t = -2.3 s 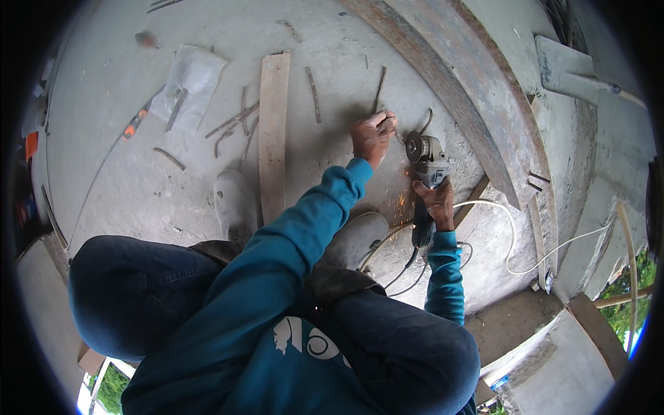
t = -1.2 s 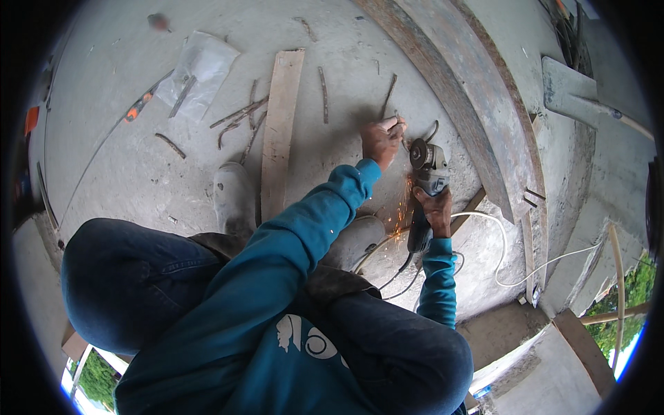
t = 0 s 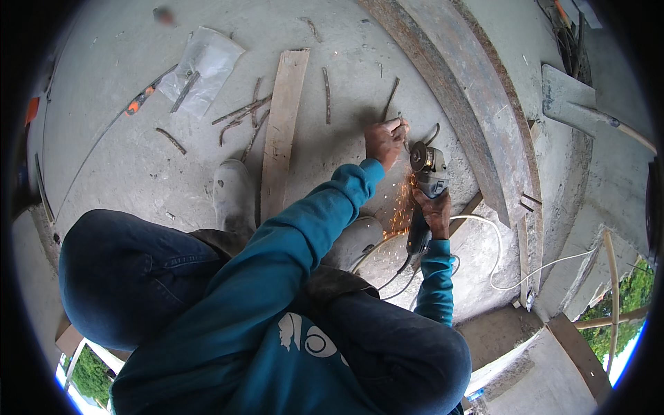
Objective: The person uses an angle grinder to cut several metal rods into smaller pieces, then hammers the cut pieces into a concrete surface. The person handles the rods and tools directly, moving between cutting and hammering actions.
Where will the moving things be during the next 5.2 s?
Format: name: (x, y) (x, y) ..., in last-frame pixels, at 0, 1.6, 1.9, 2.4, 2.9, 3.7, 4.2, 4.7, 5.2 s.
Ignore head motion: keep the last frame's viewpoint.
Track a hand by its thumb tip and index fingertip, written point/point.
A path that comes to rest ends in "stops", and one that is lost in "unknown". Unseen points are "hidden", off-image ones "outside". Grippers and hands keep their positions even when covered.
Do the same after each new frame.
blue angle grinder: (425, 194) (424, 220) (420, 219) (405, 214) (418, 228) (416, 193) (388, 166) (373, 143) (373, 129)
bent rebar piece: (430, 141) (408, 149) (408, 149) (408, 149) (407, 151) outside (145, 10) (135, 19) outside
left hand: (406, 130)/(405, 125) (377, 137)/(374, 126) (378, 138)/(374, 131) (378, 137)/(375, 127) (391, 140)/(394, 134) outside (138, 15)/(142, 2) (128, 28)/(130, 15) (158, 5)/outside
right hand: (414, 192)/(428, 179) (456, 216)/(424, 204) (447, 220)/(421, 204) (428, 221)/(411, 203) (425, 231)/(416, 220) (420, 185)/(415, 178) (385, 157)/(387, 148) (367, 133)/(375, 128) (370, 124)/(379, 123)

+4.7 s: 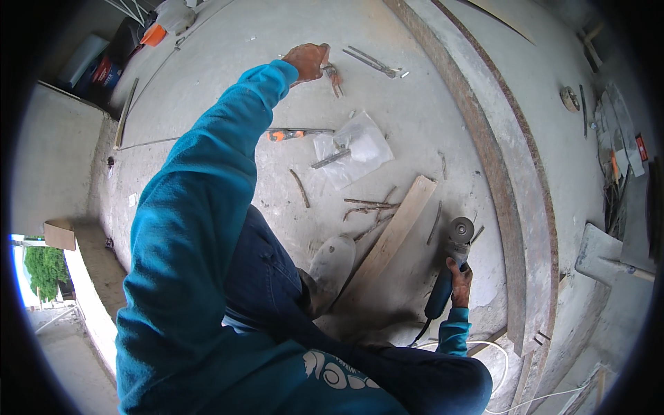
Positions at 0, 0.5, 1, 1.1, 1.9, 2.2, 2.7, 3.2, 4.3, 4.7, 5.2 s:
bent rebar piece: (333, 71) (359, 67) (411, 60) (428, 62) (599, 133) hidden hidden hidden hidden (615, 215) (579, 205)
short rebar piece: (332, 83) (338, 85) hidden hidden hidden hidden hidden hidden (468, 17) (566, 171) (559, 195)
left hand: (316, 69)/(321, 58) (348, 70)/(351, 56) (399, 66)/(401, 49) (408, 66)/(412, 48) (567, 104)/(571, 92) unknown
right hand: (448, 259)/(452, 256) (451, 252)/(456, 253) (456, 257)/(459, 260) (451, 257)/(457, 258) (589, 261)/(596, 252) unknown

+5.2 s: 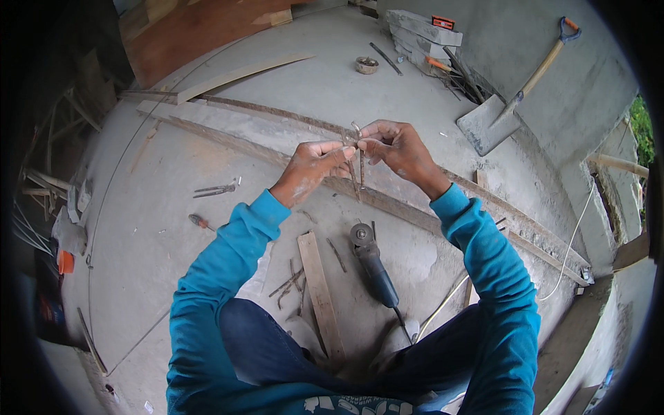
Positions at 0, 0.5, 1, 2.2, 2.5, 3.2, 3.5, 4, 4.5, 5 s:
bent rebar piece: (361, 154) (361, 160) (355, 167) (362, 160) (373, 171) (362, 193) (369, 195) (372, 202) (378, 203) (361, 218)
short rebar piece: (350, 164) (356, 166) (349, 170) (355, 151) (367, 164) hidden hidden hidden hidden hidden
bunch of cut rebar pieces: (288, 283) (288, 283) (288, 283) (288, 283) (288, 283) (299, 281) (292, 277) (240, 315) (240, 304) (245, 273)
left hand: (351, 151)/(355, 153) (354, 152)/(359, 151) (350, 156)/(352, 157) (344, 149)/(348, 148) (298, 208)/(295, 207) (301, 288)/(289, 283) (295, 285)/(288, 281) (245, 311)/(238, 317) (248, 307)/(243, 309) (253, 282)/(238, 275)
right hand: (361, 144)/(361, 139) (362, 149)/(363, 146) (361, 152)/(361, 151) (355, 158)/(362, 154) (370, 175)/(378, 168) (368, 198)/(372, 198) (376, 203)/(379, 200) (372, 206)/(374, 203) (374, 209)/(376, 204) (372, 221)/(371, 216)

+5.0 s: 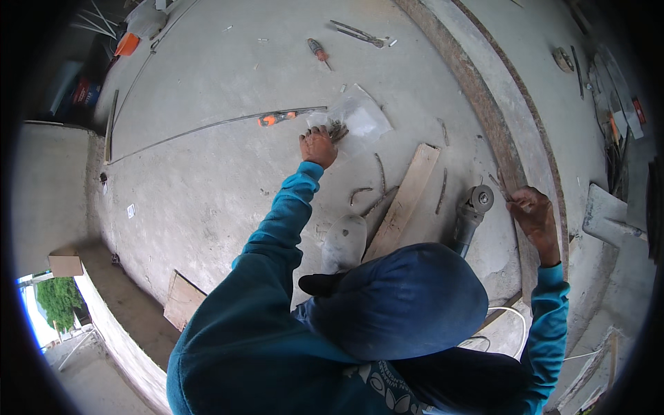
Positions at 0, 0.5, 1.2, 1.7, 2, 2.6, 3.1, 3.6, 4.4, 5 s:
bent rebar piece: (504, 192) (410, 170) (382, 170) (434, 180) (442, 184) (431, 184) (433, 186) (426, 181) (397, 166) hidden
bunch of cut rebar pieces: (334, 134) (333, 140) (345, 159) (364, 175) (384, 195) (382, 195) (374, 181) (370, 164) (392, 164) (307, 124)
left hand: (333, 148)/(322, 130) (337, 155)/(325, 137) (349, 175)/(335, 156) (363, 189)/(353, 174) (377, 210)/(370, 191) (376, 208)/(372, 192) (378, 190)/(368, 184) (375, 163)/(372, 163) (398, 160)/(395, 163) (307, 114)/(311, 117)
right hand: (511, 205)/(513, 200) (419, 179)/(422, 178) (382, 183)/(387, 180) (422, 188)/(429, 189) (432, 196)/(446, 195) (429, 196)/(439, 196) (428, 196)/(438, 198) (418, 185)/(426, 189) (396, 170)/(395, 167) (441, 129)/(438, 124)

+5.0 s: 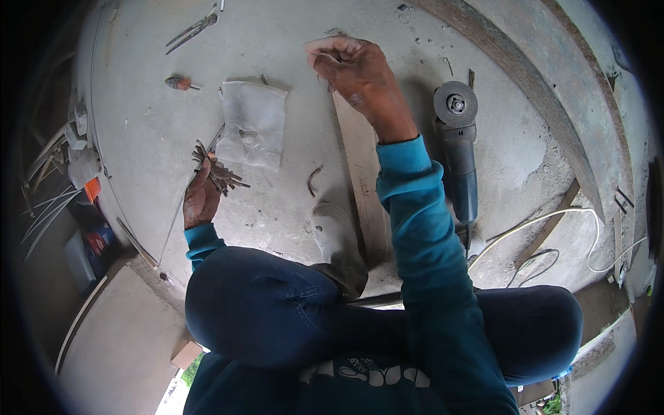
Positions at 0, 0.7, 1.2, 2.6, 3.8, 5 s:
bunch of cut rebar pieces: (216, 170) (75, 203) (47, 309) hidden hidden hidden
left hand: (209, 162)/(218, 153) (54, 185)/(73, 174) unknown
right hand: (314, 62)/(311, 55) (348, 318)/(353, 277) outside outside/(307, 414) outside outside

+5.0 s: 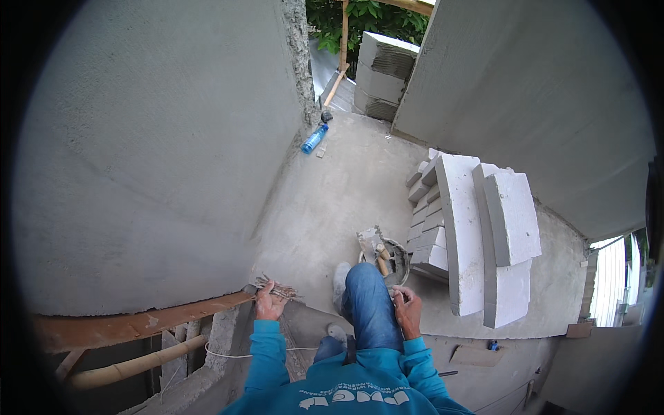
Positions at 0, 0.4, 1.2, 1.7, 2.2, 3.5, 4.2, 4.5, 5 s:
bunch of cut rebar pieces: (278, 290) (287, 220) (307, 81) (330, 38) (345, 21) (434, 12) stops
left hand: (269, 285)/(274, 286) (281, 214)/(283, 217) (305, 84)/(307, 90) (326, 43)/(327, 47) (338, 24)/(337, 27) (435, 19)/(428, 18) outside outside outside
right hand: (397, 292)/(394, 289) (390, 291)/(388, 292) (399, 195)/(396, 203) (442, 116)/(441, 120) outside/(529, 3) outside outside outside outside

